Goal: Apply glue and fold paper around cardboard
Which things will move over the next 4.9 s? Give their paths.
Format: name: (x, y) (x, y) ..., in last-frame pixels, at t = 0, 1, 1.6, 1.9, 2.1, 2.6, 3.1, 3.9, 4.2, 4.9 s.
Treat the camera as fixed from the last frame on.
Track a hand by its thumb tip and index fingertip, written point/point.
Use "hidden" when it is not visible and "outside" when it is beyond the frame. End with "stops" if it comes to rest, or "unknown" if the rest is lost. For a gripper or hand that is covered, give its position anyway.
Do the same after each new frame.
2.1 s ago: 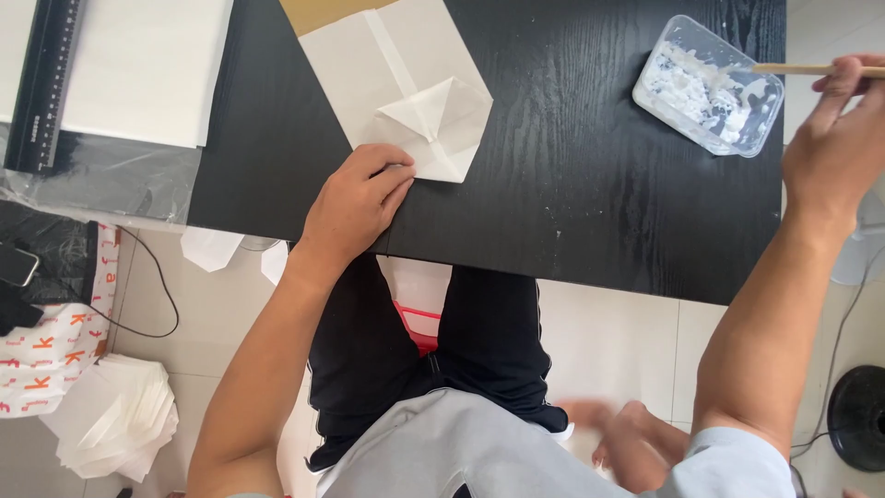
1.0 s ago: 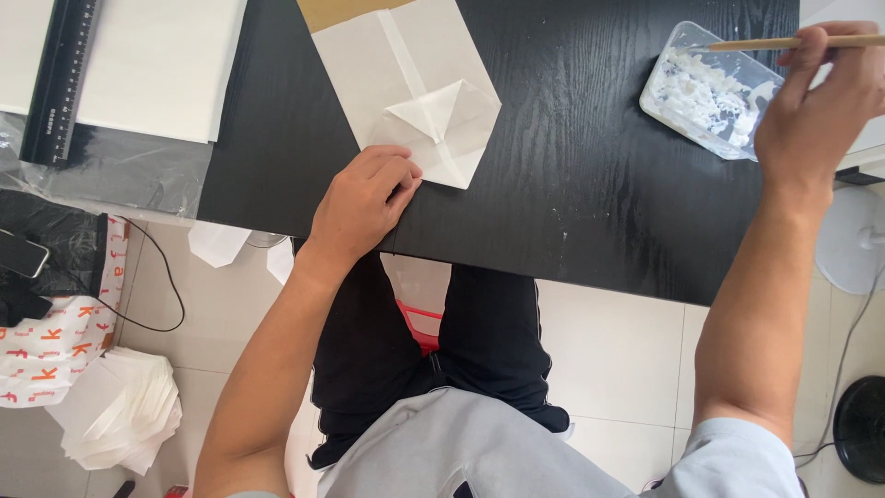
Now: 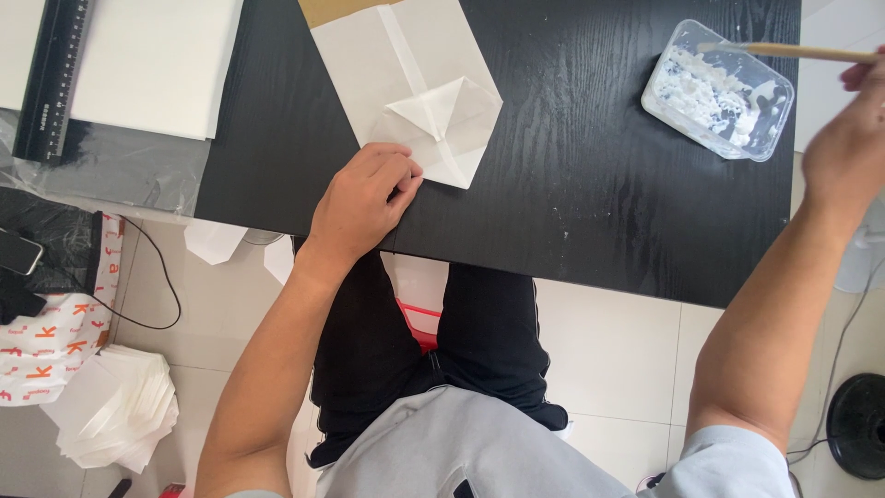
wooden glue brush: (813, 37) (820, 44) (647, 146) (645, 149) (641, 147) (645, 148) (654, 146) (652, 157) (654, 152) (656, 141)

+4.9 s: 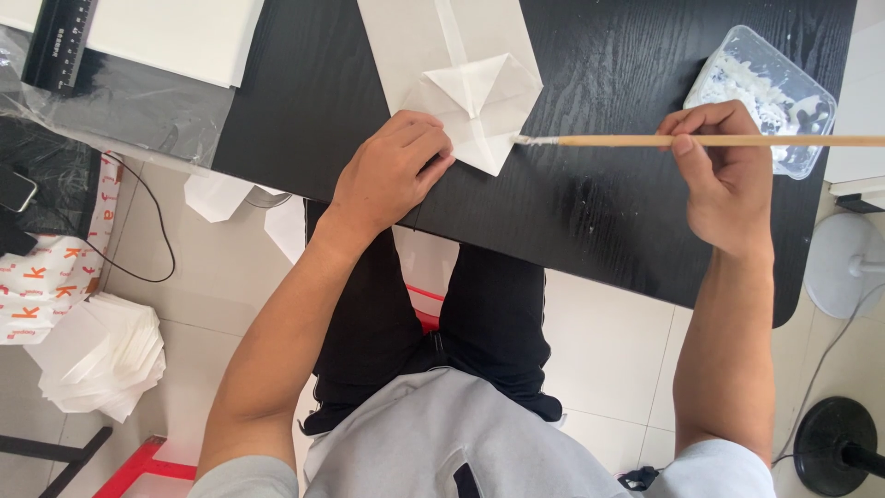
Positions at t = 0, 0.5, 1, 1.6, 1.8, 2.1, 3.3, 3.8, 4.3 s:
wooden glue brush: (708, 140) (740, 137) (682, 214) (660, 217) (656, 223) (657, 221) (878, 130) (880, 137) (877, 122)
folded white paper bag: (454, 69) (452, 64) (469, 61) (470, 60) (473, 60) (472, 60) (480, 77) stops
brown cardboard template: hidden (343, 1) (336, 43) (338, 39) (341, 38) (338, 39) outside (366, 8) (359, 12)
left hand: (446, 150)/(440, 157) (479, 169)/(466, 169) (553, 173)/(550, 149) (554, 168)/(551, 149) (555, 169)/(552, 150) (554, 166)/(551, 147) (498, 170)/(490, 168) (509, 175)/(511, 161) (514, 178)/(523, 159)
right hand: (678, 133)/(680, 134) (769, 132)/(746, 133) (677, 199)/(678, 198) (652, 199)/(656, 200) (647, 202)/(649, 203) (652, 202)/(654, 203) outside outside outside/(881, 130)

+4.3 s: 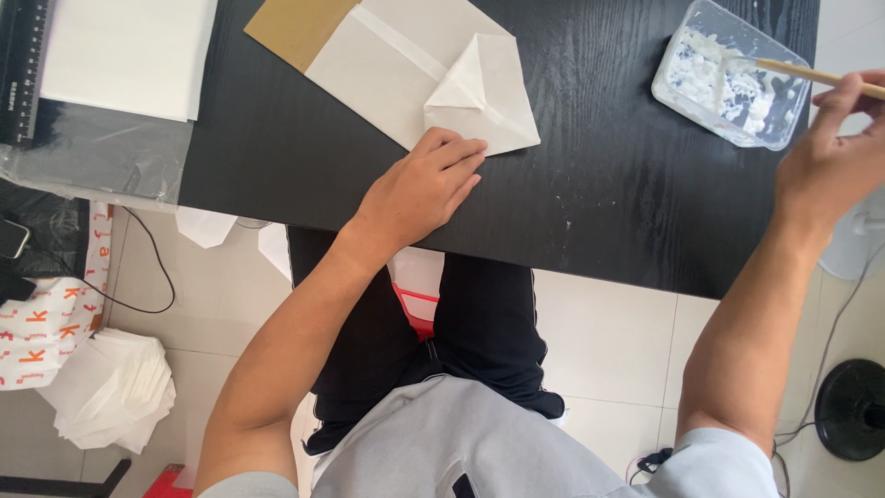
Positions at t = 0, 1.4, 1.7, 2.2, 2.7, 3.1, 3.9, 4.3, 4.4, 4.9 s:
wooden glue brush: (837, 82) (643, 207) (631, 215) (648, 208) (741, 185) (809, 144) (779, 158) (764, 166) stops
folded white paper bag: (425, 76) (430, 69) (429, 68) (430, 69) (431, 71) (444, 124) (437, 124) stops
brown cardboard template: (297, 28) (296, 56) (295, 55) (297, 53) (304, 21) (426, 24) (426, 36) stops
left hand: (476, 176)/(483, 156) (513, 160)/(506, 139) (511, 159)/(505, 141) (505, 157)/(504, 148) (510, 203)/(482, 159) (464, 265)/(439, 199) (437, 200)/(421, 197) (432, 197)/(447, 175) (430, 197)/(445, 176) (419, 194)/(444, 171)
right hand: (865, 80)/(842, 89) (631, 194)/(627, 184) (615, 197)/(615, 188) (625, 194)/(625, 184) (743, 184)/(737, 178) (813, 147)/(811, 137) (813, 255)/(822, 207) (831, 283)/(854, 247) (660, 266)/(663, 235) (408, 275)/(434, 210)

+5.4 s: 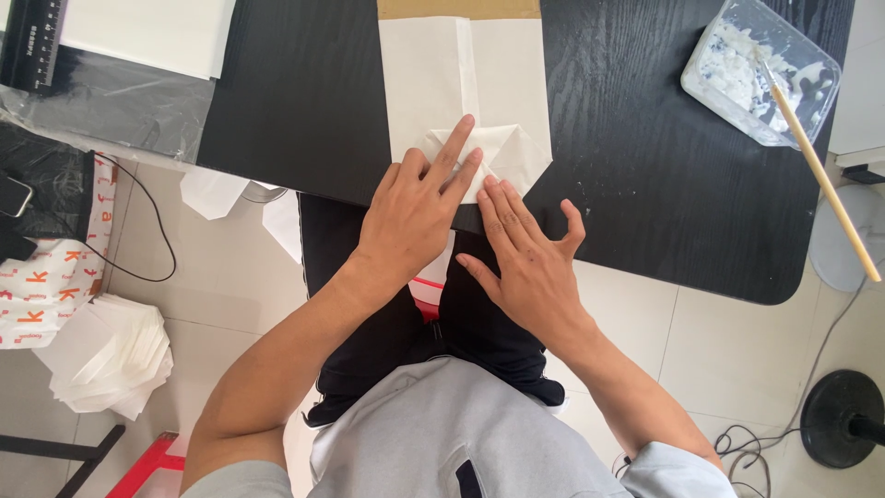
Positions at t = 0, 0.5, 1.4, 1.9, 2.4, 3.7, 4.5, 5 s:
wooden glue brush: (814, 162) (814, 162) (813, 153) (855, 130) (830, 139) (850, 130) stops
brown cardboard template: (459, 8) (459, 5) (460, 4) (463, 7) (460, 11) (459, 7) outside outside
left hand: (448, 180)/(476, 155) (446, 181)/(474, 156) (433, 188)/(475, 154) (436, 190)/(475, 156) (433, 189)/(474, 155) (454, 181)/(464, 148) (454, 227)/(463, 205) (463, 152)/(459, 126)
right hand: (457, 255)/(481, 193) (468, 250)/(484, 191) (815, 160)/(866, 126) (853, 141)/(865, 138) (834, 134)/(872, 111) (498, 207)/(516, 164) (473, 159)/(481, 125) (484, 147)/(489, 132)

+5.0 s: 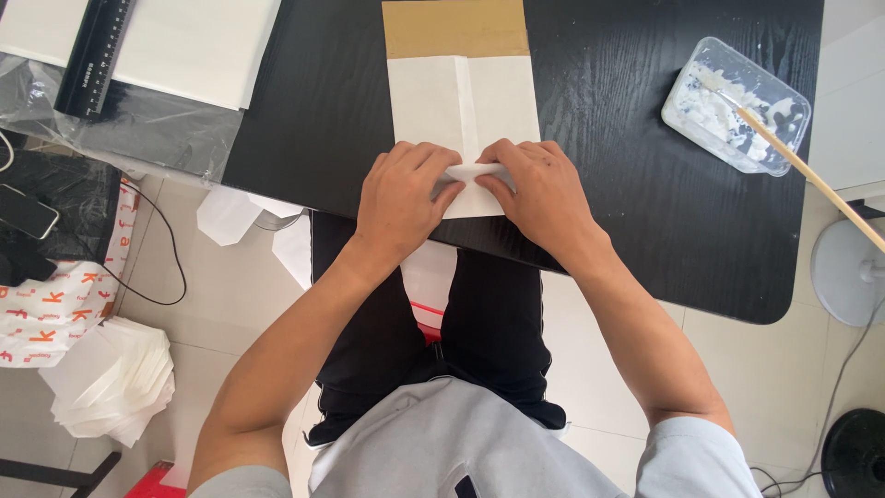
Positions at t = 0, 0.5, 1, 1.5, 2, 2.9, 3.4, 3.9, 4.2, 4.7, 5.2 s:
folded white paper bag: (463, 131) (467, 133) (479, 168) (478, 171) (479, 175) (466, 136) (436, 224) (374, 250) (368, 247) (372, 269) (454, 249)
brown cardboard template: (455, 29) (462, 37) (469, 76) (464, 85) (470, 84) (447, 20) (361, 124) (233, 219) (213, 214) (210, 237) (158, 251)
left hand: (461, 183)/(458, 161) (467, 237)/(468, 196) (455, 233)/(464, 232) (454, 225)/(458, 233) (455, 226)/(453, 242) (435, 197)/(435, 211) (351, 251)/(325, 185) (214, 213)/(199, 256) (187, 207)/(175, 261) (133, 232)/(191, 240) outside
right hand: (481, 179)/(485, 166) (475, 231)/(474, 190) (535, 224)/(530, 233) (538, 223)/(541, 239) (547, 219)/(542, 236) (551, 225)/(559, 161) (503, 271)/(507, 281) (450, 285)/(444, 264) (446, 287)/(444, 265) (446, 293)/(444, 285) (515, 268)/(512, 249)

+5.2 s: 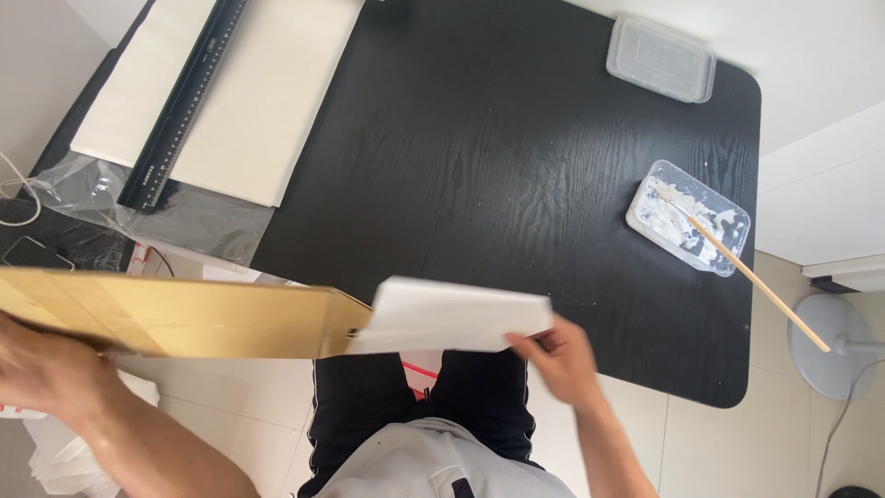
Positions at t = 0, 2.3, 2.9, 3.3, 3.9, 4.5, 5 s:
folded white paper bag: (454, 317) hidden hidden hidden outside outside outside
brown cardboard template: (180, 315) (440, 216) stops
black ruler: (185, 97) (141, 28) (176, 2) outside (182, 14) (188, 26) (199, 60)
left hand: outside/(10, 330) (190, 35)/(172, 15) (227, 33)/(214, 16) (218, 28)/(206, 12) (233, 41)/(219, 24) (244, 62)/(227, 31) (202, 105)/(189, 76)

